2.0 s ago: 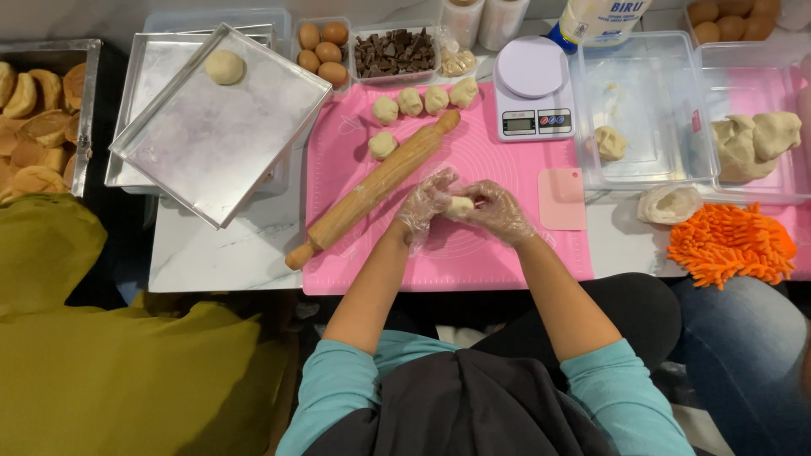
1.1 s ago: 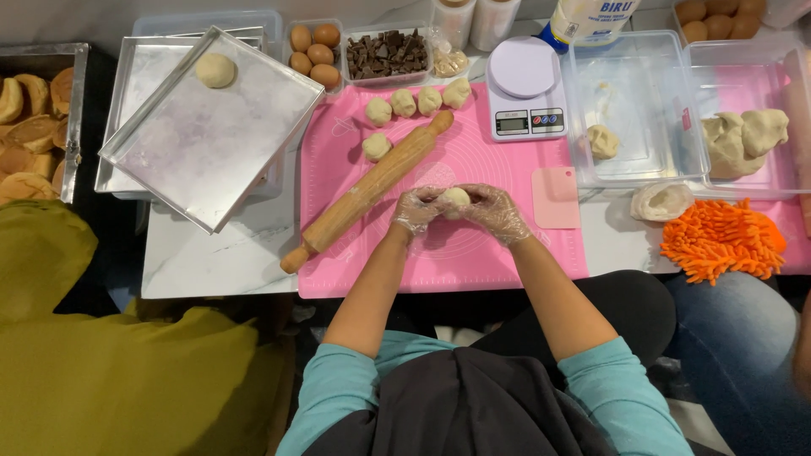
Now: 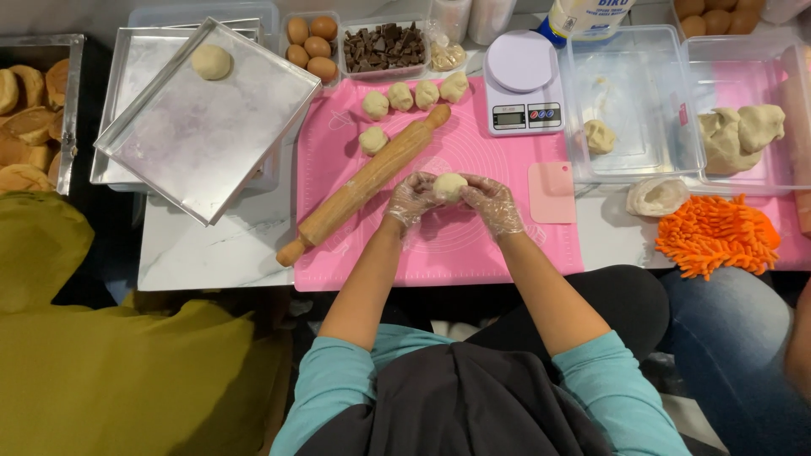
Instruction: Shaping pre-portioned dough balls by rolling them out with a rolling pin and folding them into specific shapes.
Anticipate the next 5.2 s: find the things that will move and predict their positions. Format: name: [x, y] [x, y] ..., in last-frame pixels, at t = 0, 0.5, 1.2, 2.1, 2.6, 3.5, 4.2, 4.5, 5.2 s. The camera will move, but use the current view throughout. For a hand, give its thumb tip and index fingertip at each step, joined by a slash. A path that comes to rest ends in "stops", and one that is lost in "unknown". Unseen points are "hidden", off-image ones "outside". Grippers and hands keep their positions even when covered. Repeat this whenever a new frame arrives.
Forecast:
small pale dough ball: [450, 187] [455, 189] [486, 177] [466, 197] [465, 196] [462, 195] [498, 160] stops
left hand: [445, 199]/[433, 178] [432, 182]/[433, 179] [416, 172]/[417, 165] [447, 204]/[460, 177] [453, 208]/[459, 174] [433, 195]/[443, 164] [417, 195]/[427, 174] [415, 198]/[426, 175] [410, 204]/[428, 175]
right hand: [461, 189]/[461, 176] [454, 198]/[459, 179] [483, 178]/[492, 159] [463, 219]/[480, 167] [457, 220]/[465, 180] [445, 211]/[463, 173] [462, 189]/[467, 159] [510, 188]/[495, 184] [639, 201]/[678, 194]

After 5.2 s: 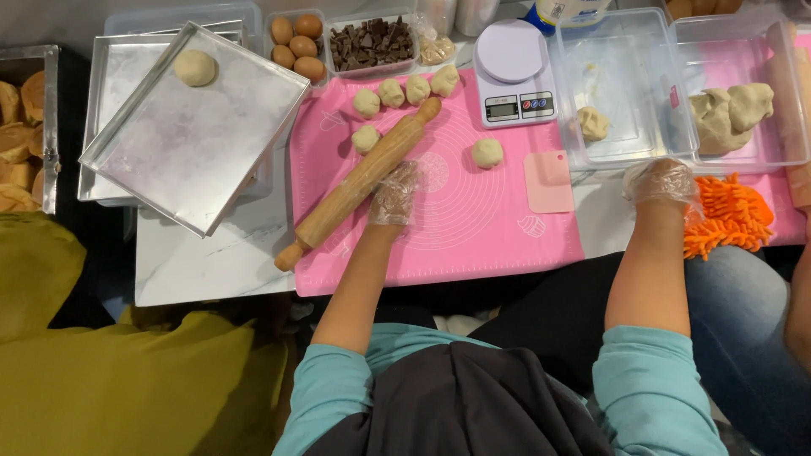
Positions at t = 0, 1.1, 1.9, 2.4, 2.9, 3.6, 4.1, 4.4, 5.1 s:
small pale dough ball: [487, 153] [487, 153] [487, 153] [487, 153] [487, 153] [471, 167] [450, 186] stops
left hand: [402, 201]/[419, 170] [398, 195]/[412, 175] [414, 200]/[415, 178] [406, 196]/[414, 178] [428, 223]/[430, 185] [416, 203]/[424, 178] [428, 209]/[440, 191] [428, 222]/[439, 181] [437, 224]/[436, 166]
right hand: [631, 186]/[668, 177] [432, 235]/[431, 197] [461, 200]/[463, 200] [434, 203]/[434, 202] [453, 232]/[446, 206] [451, 173]/[460, 151] [437, 200]/[450, 164] [435, 210]/[458, 161] [436, 212]/[457, 170]

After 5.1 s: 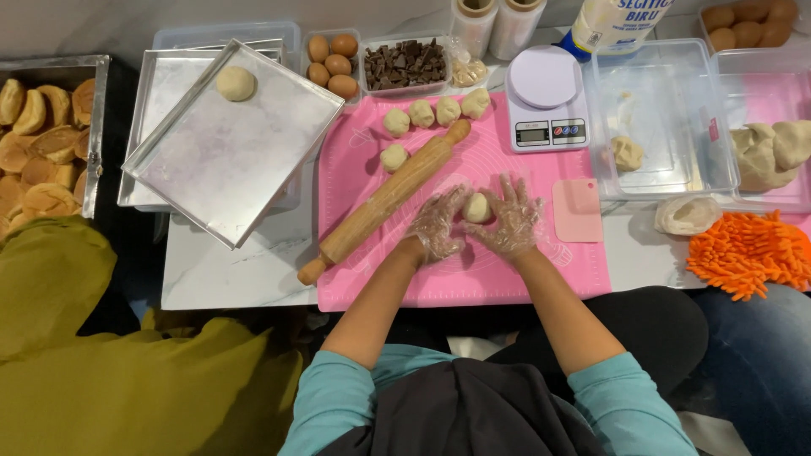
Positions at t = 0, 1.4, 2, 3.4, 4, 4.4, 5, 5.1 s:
left hand: [460, 248]/[462, 190] [460, 262]/[459, 197] [459, 239]/[458, 190] [460, 240]/[457, 190] [476, 241]/[473, 196] [456, 242]/[462, 193] [468, 240]/[454, 185] [453, 236]/[450, 181]

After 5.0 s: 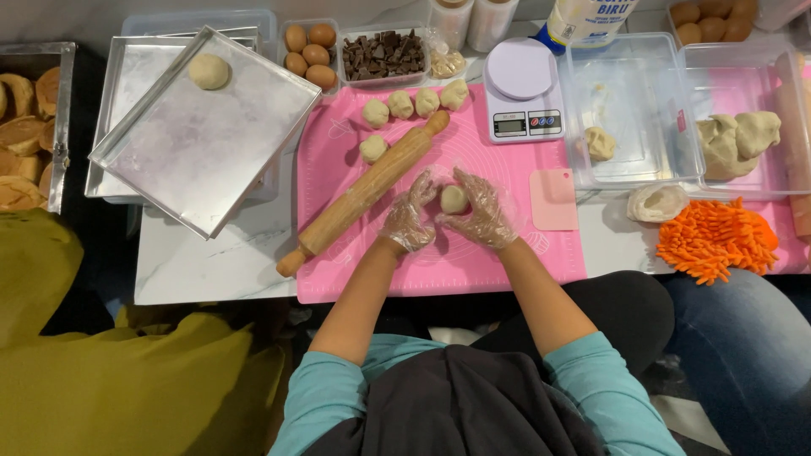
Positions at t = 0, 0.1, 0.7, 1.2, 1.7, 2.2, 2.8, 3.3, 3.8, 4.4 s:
left hand: [446, 227]/[432, 173] [432, 224]/[428, 169] [423, 221]/[428, 176] [426, 221]/[424, 170] [426, 221]/[429, 176] [421, 220]/[428, 179] [423, 217]/[430, 182] [427, 221]/[436, 187] [436, 236]/[439, 179] [436, 235]/[438, 179]
right hand: [434, 223]/[449, 174] [433, 216]/[453, 174] [434, 209]/[448, 179] [430, 211]/[463, 171] [428, 212]/[445, 176] [435, 216]/[465, 164] [444, 229]/[471, 165] [450, 233]/[466, 172] [441, 223]/[450, 186] [441, 227]/[450, 186]

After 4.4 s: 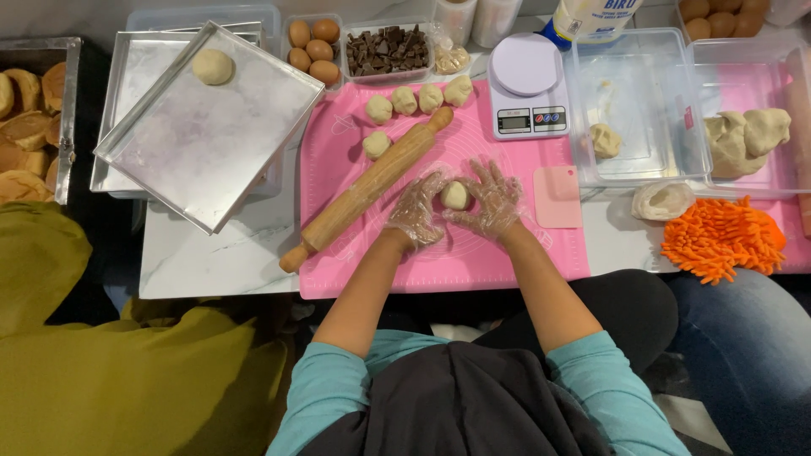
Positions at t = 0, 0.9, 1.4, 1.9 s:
left hand: [439, 232]/[442, 177] [446, 232]/[444, 178] [438, 234]/[434, 181] [434, 208]/[426, 168]
right hand: [443, 224]/[453, 184] [440, 229]/[461, 178] [441, 227]/[473, 178] [452, 215]/[467, 166]

